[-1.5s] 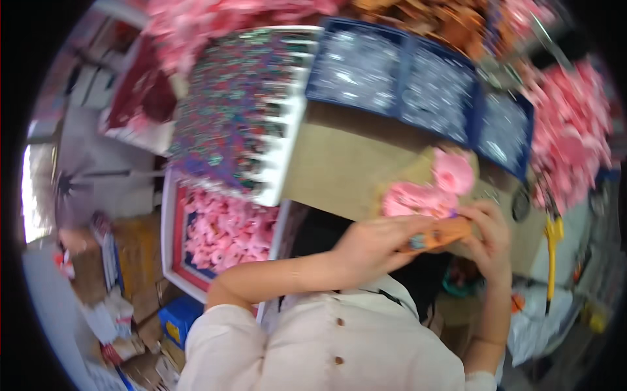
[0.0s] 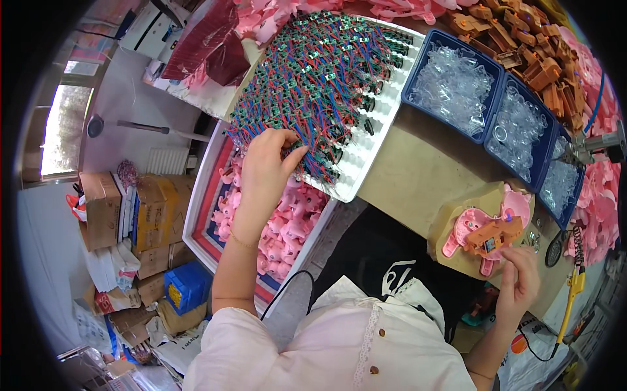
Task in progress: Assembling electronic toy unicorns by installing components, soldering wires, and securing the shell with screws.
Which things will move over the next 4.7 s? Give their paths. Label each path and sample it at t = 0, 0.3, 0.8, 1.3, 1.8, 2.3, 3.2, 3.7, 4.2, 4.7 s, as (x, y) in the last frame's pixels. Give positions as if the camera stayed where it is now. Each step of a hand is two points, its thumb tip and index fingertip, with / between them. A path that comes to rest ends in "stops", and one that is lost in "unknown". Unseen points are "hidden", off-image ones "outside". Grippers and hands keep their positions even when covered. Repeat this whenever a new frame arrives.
wire harness with circuit board and speaker: hidden (306, 160) (331, 179) (442, 173) (491, 224) (461, 218) (464, 254) (452, 196) (455, 230) (442, 240)
yellow soldering gun: (577, 283) (577, 283) (577, 283) (577, 283) (577, 283) (577, 283) (577, 283) (577, 283) (582, 278) (515, 338)
left hand: (301, 150)/(291, 143) (306, 156)/(292, 151) (315, 168)/(305, 159) (411, 162)/(415, 156) (467, 233)/(473, 194) (455, 206)/(456, 202) (457, 255)/(450, 251) (448, 201)/(450, 193) (455, 240)/(455, 236) (452, 249)/(452, 246)
right hand: (511, 263)/(507, 255) (504, 267)/(502, 260) (497, 267)/(495, 261) (457, 269)/(458, 245) (522, 229)/(533, 216) (534, 244)/(547, 229) (479, 247)/(480, 236) (520, 272)/(524, 260) (579, 288)/(592, 277) (498, 363)/(531, 342)

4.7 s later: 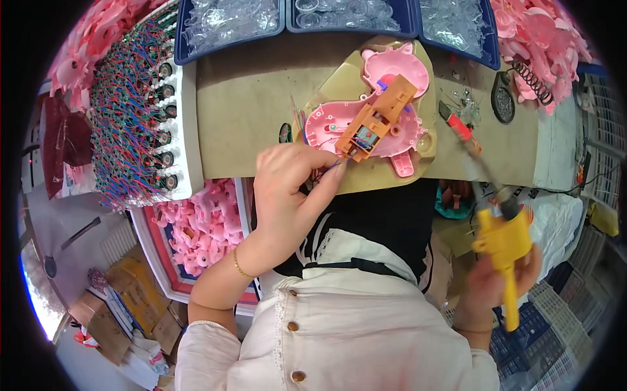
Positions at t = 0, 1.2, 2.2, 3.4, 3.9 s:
wire harness with circuit board and speaker: (313, 168) (319, 171) (304, 142) (313, 124) (309, 120)
yellow soldering gun: (504, 239) (422, 247) (471, 233) (454, 234) (459, 232)
left hand: (337, 171)/(333, 167) (344, 167)/(336, 165) (316, 167)/(324, 147) (352, 164)/(354, 156) (354, 163)/(353, 153)
right hand: (493, 284)/(531, 235) (418, 277)/(422, 235) (459, 280)/(477, 218) (431, 279)/(475, 251) (434, 281)/(480, 246)

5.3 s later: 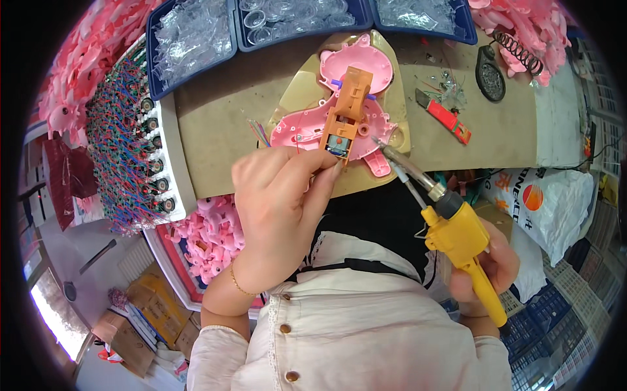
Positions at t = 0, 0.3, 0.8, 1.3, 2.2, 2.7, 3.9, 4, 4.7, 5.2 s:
orange plastic motor gearbox: (346, 114) (346, 114) (346, 114) (346, 114) (327, 134) (317, 130) (317, 130) (317, 130) (317, 130) (319, 40)
wire harness with circuit board and speaker: (269, 143) (270, 143) (268, 142) (265, 142) (279, 127) hidden hidden hidden (275, 182) (236, 74)
yellow soldering gun: (458, 235) (440, 237) (431, 236) (439, 236) (510, 184) (461, 216) (505, 183) (527, 172) (551, 103) (551, 103)
left hand: (328, 173)/(327, 164) (328, 171)/(323, 166) (331, 173)/(325, 165) (323, 171)/(321, 165) (306, 124)/(301, 115) (332, 153)/(327, 149) (327, 151)/(319, 150) (325, 150)/(317, 150) (271, 178)/(267, 167) (225, 87)/(226, 85)
right hand: (446, 298)/(493, 246) (425, 284)/(468, 247) (417, 283)/(451, 256) (427, 283)/(466, 249) (503, 222)/(526, 188) (450, 270)/(500, 218) (502, 226)/(529, 187) (520, 205)/(541, 175) (433, 113)/(429, 105) (381, 43)/(378, 24)

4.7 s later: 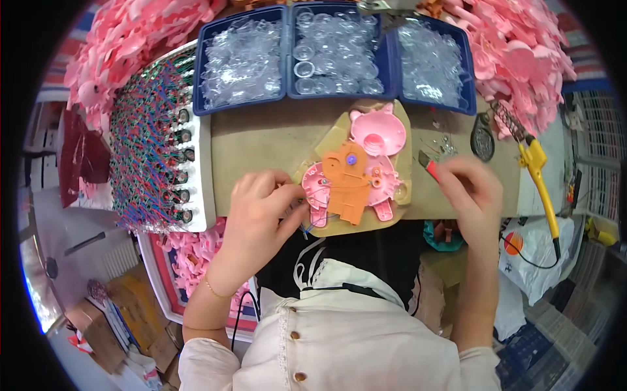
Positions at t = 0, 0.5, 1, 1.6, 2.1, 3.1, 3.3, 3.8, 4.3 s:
orange plastic motor gearbox: (346, 182) (374, 111) hidden hidden (363, 208) (354, 230) (351, 225) stops
wire harness with circuit board and speaker: (302, 213) (299, 117) (321, 181) (325, 182) (323, 177) (348, 148) (350, 152) (341, 162) (340, 157)
left hand: (298, 208)/(298, 198) (288, 126)/(286, 123) (313, 204)/(311, 183) (305, 212)/(308, 192) (308, 218)/(312, 188) (349, 160)/(341, 157) (350, 161)/(340, 157) (346, 154)/(350, 143) (343, 163)/(334, 153)
right hand: (439, 175)/(437, 169) (418, 125)/(420, 111) (327, 209)/(309, 188) (334, 191)/(338, 186) (323, 185)/(315, 163) (379, 254)/(385, 247) (379, 194)/(380, 177) (398, 217)/(394, 208) (366, 182)/(367, 173)

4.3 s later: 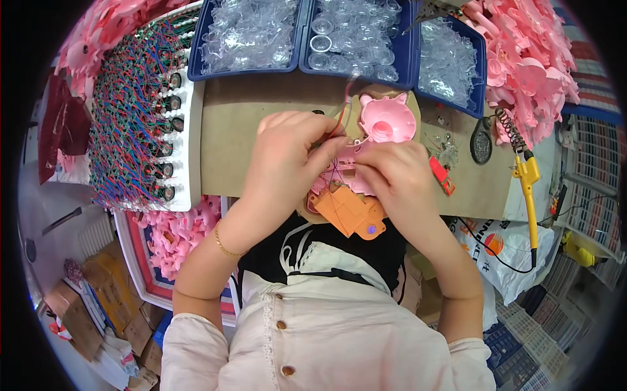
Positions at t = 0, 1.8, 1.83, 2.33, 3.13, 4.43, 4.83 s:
orange plastic motor gearbox: (350, 212) (350, 212) (350, 212) (355, 188) (350, 174) (360, 171) (360, 171)
wire harness with circuit board and speaker: (338, 142) (347, 141) (346, 140) (326, 131) (318, 134) (322, 133) (340, 137)
left hand: (343, 149)/(334, 138) (352, 144)/(344, 137) (347, 142)/(340, 135) (333, 119)/(338, 118) (301, 205)/(315, 184) (320, 155)/(309, 143) (330, 166)/(336, 142)
right hand: (364, 170)/(365, 162) (359, 176)/(357, 157) (360, 187)/(361, 164) (375, 211)/(371, 168) (377, 198)/(356, 152) (353, 126)/(349, 111) (377, 196)/(377, 181)

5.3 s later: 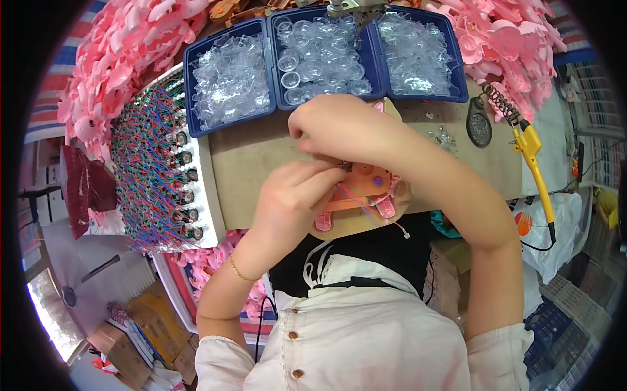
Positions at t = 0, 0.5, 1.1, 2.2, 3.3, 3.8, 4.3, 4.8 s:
wire harness with circuit board and speaker: (345, 171) (344, 163) (343, 164) (347, 187) stops
left hand: (330, 189)/(340, 174) (328, 178)/(328, 170) (329, 174)/(329, 167) (334, 215)/(340, 196) (348, 218)/(368, 200) (348, 219)/(367, 200) (352, 225)/(362, 208) (356, 224)/(364, 211)
right hand: (313, 144)/(313, 133) (373, 148)/(367, 136) (374, 144)/(373, 138) (386, 237)/(381, 207) (399, 225)/(403, 219) (397, 186)/(396, 176) (399, 189)/(400, 184) (403, 146)/(402, 135)

